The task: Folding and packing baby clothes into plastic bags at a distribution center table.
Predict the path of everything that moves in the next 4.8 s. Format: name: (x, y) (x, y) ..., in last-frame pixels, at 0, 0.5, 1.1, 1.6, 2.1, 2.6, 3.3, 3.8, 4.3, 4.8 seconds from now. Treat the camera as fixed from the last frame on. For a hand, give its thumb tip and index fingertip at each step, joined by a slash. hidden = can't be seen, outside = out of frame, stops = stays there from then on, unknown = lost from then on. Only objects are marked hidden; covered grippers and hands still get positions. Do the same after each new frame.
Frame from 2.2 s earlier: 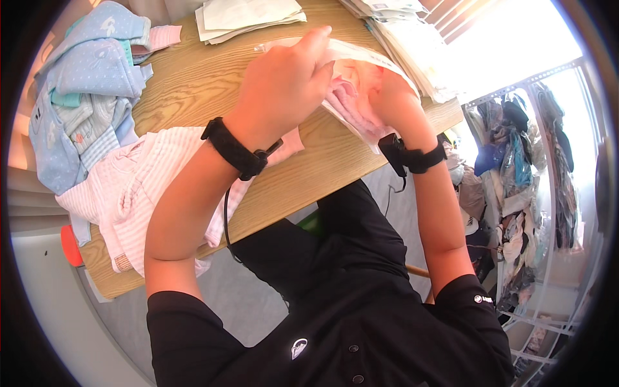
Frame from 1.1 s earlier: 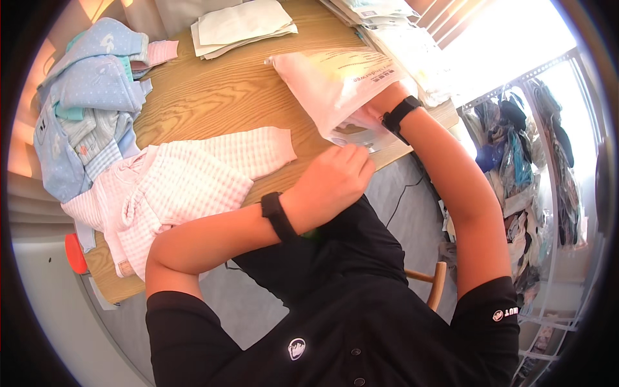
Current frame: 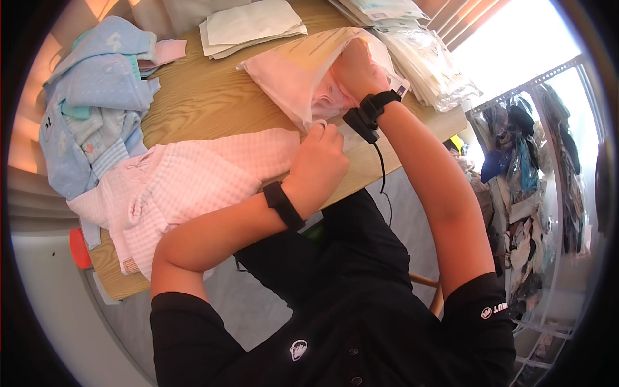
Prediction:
printed plastic clothing bag: (309, 77) (308, 89) (305, 71) (300, 70) (302, 74) (299, 79) (288, 80) (292, 78) (283, 98) (307, 108)
folded pink baby outfit: (319, 85) (307, 93) (304, 76) (299, 74) (300, 75) (297, 81) (287, 81) (290, 75) (283, 98) (306, 105)
left hand: (335, 158)/(332, 155) (321, 173)/(321, 155) (300, 126)/(312, 94) (303, 132)/(316, 109) (299, 121)/(292, 100) (287, 105)/(288, 84) (286, 111)/(289, 101) (290, 117)/(285, 112) (324, 107)/(320, 96) (360, 138)/(351, 135)
right hand: (339, 52)/(335, 44) (351, 127)/(343, 117) (332, 92)/(337, 81) (306, 88)/(313, 56) (311, 80)/(315, 60) (333, 100)/(326, 89) (326, 99)/(321, 90) (367, 104)/(371, 96) (333, 147)/(331, 154) (357, 147)/(344, 144)

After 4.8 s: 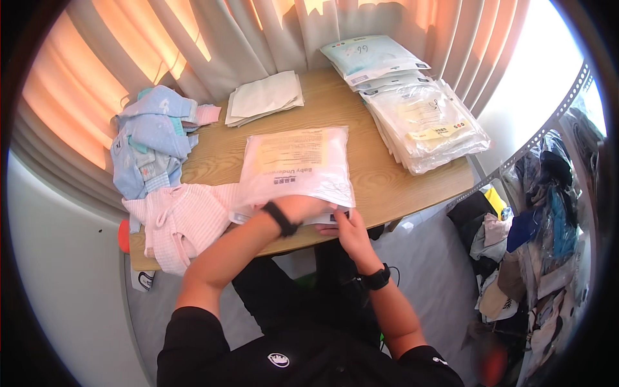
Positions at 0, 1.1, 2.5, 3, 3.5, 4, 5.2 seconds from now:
printed plastic clothing bag: (295, 169) (286, 93) (308, 166) (375, 18) (384, 50) (378, 47) (378, 47)
folded pink baby outfit: (295, 166) (295, 97) (307, 161) (373, 12) (381, 46) (378, 42) (378, 42)
left hand: (338, 198)/(337, 195) (233, 90)/(238, 92) (267, 148)/(271, 138) (258, 137)/(281, 140) (272, 146)/(288, 154) (282, 152)/(293, 157) (221, 238)/(215, 219)
right hand: (339, 207)/(330, 202) (291, 279)/(274, 259) (332, 183)/(336, 179) (420, 36)/(419, 36) (418, 53)/(416, 57) (416, 45)/(426, 52) (328, 209)/(335, 213)

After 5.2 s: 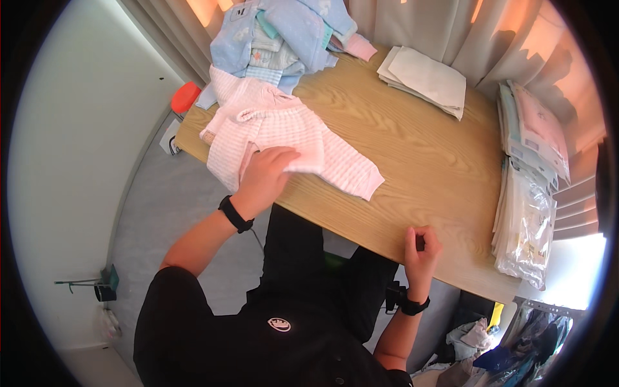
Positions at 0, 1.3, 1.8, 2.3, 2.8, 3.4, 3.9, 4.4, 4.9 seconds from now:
pink checked baby pants: (266, 135) (350, 152) (345, 144) (340, 147) (340, 153) (445, 186) (451, 183) (459, 189) (459, 189)
pink long-sleeved baby top: (253, 95) (253, 95) (253, 95) (253, 95) (253, 95) (253, 95) (275, 152) (279, 172) (240, 136)
left hand: (294, 177)/(302, 155) (283, 145)/(290, 136) (295, 161)/(299, 143) (292, 190)/(303, 171) (292, 164)/(292, 143) (347, 219)/(364, 187) (327, 252)/(357, 220) (304, 217)/(325, 212) (173, 105)/(221, 77)
right hand: (413, 228)/(415, 235) (355, 254)/(340, 244) (382, 208)/(401, 183) (384, 181)/(404, 149) (381, 181)/(397, 158) (435, 231)/(463, 213) (416, 220)/(427, 200) (428, 222)/(438, 209) (404, 243)/(402, 239)

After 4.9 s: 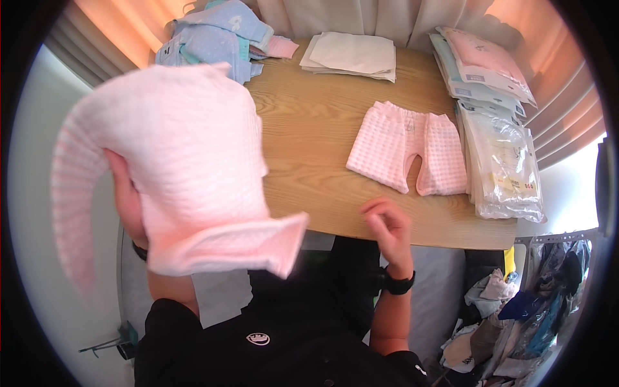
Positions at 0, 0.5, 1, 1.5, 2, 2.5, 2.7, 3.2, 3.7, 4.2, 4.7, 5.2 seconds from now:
pink long-sleeved baby top: (189, 164) (256, 161) (291, 153) (291, 157) (288, 151) (293, 148) (294, 151) stops
left hand: (111, 155)/(143, 120) (157, 129)/(187, 109) (204, 134)/(215, 126) (252, 207)/(243, 179) (299, 267)/(301, 259) (305, 286)/(308, 282) (307, 281)/(314, 279) (309, 277)/(318, 276) (304, 279)/(315, 280) (293, 289)/(309, 285) (293, 287)/(309, 283) (297, 284)/(311, 282)
right hand: (366, 219)/(363, 216) (328, 184)/(334, 157) (396, 135)/(384, 129) (329, 216)/(328, 190) (321, 215)/(326, 193) (339, 215)/(342, 215) (342, 220)/(344, 221) (427, 253)/(411, 229) (440, 258)/(423, 241) (436, 262)/(421, 245) (437, 264)/(417, 245) (442, 267)/(419, 248)

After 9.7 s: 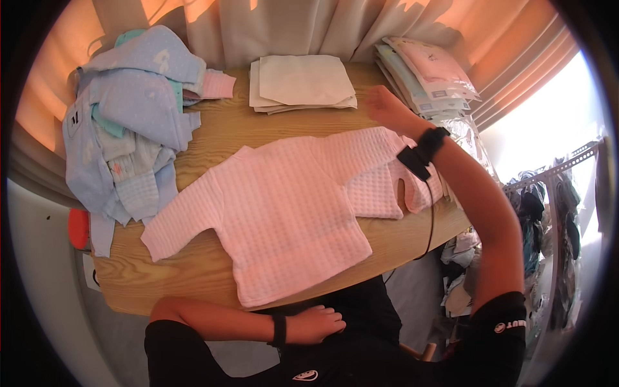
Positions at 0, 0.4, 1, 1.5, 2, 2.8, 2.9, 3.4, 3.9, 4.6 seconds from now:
white paper insert sheet: (305, 80) (305, 80) (300, 75) (314, 63) (294, 206) (283, 207) (284, 208) (284, 192) (282, 201) (283, 200)
right hand: (374, 112)/(370, 94) (361, 100)/(362, 84) (354, 87)/(357, 73) (352, 57)/(355, 54) (345, 167)/(349, 145) (335, 175)/(335, 157) (336, 175)/(336, 157) (339, 165)/(338, 148) (337, 170)/(334, 151) (339, 170)/(336, 152)

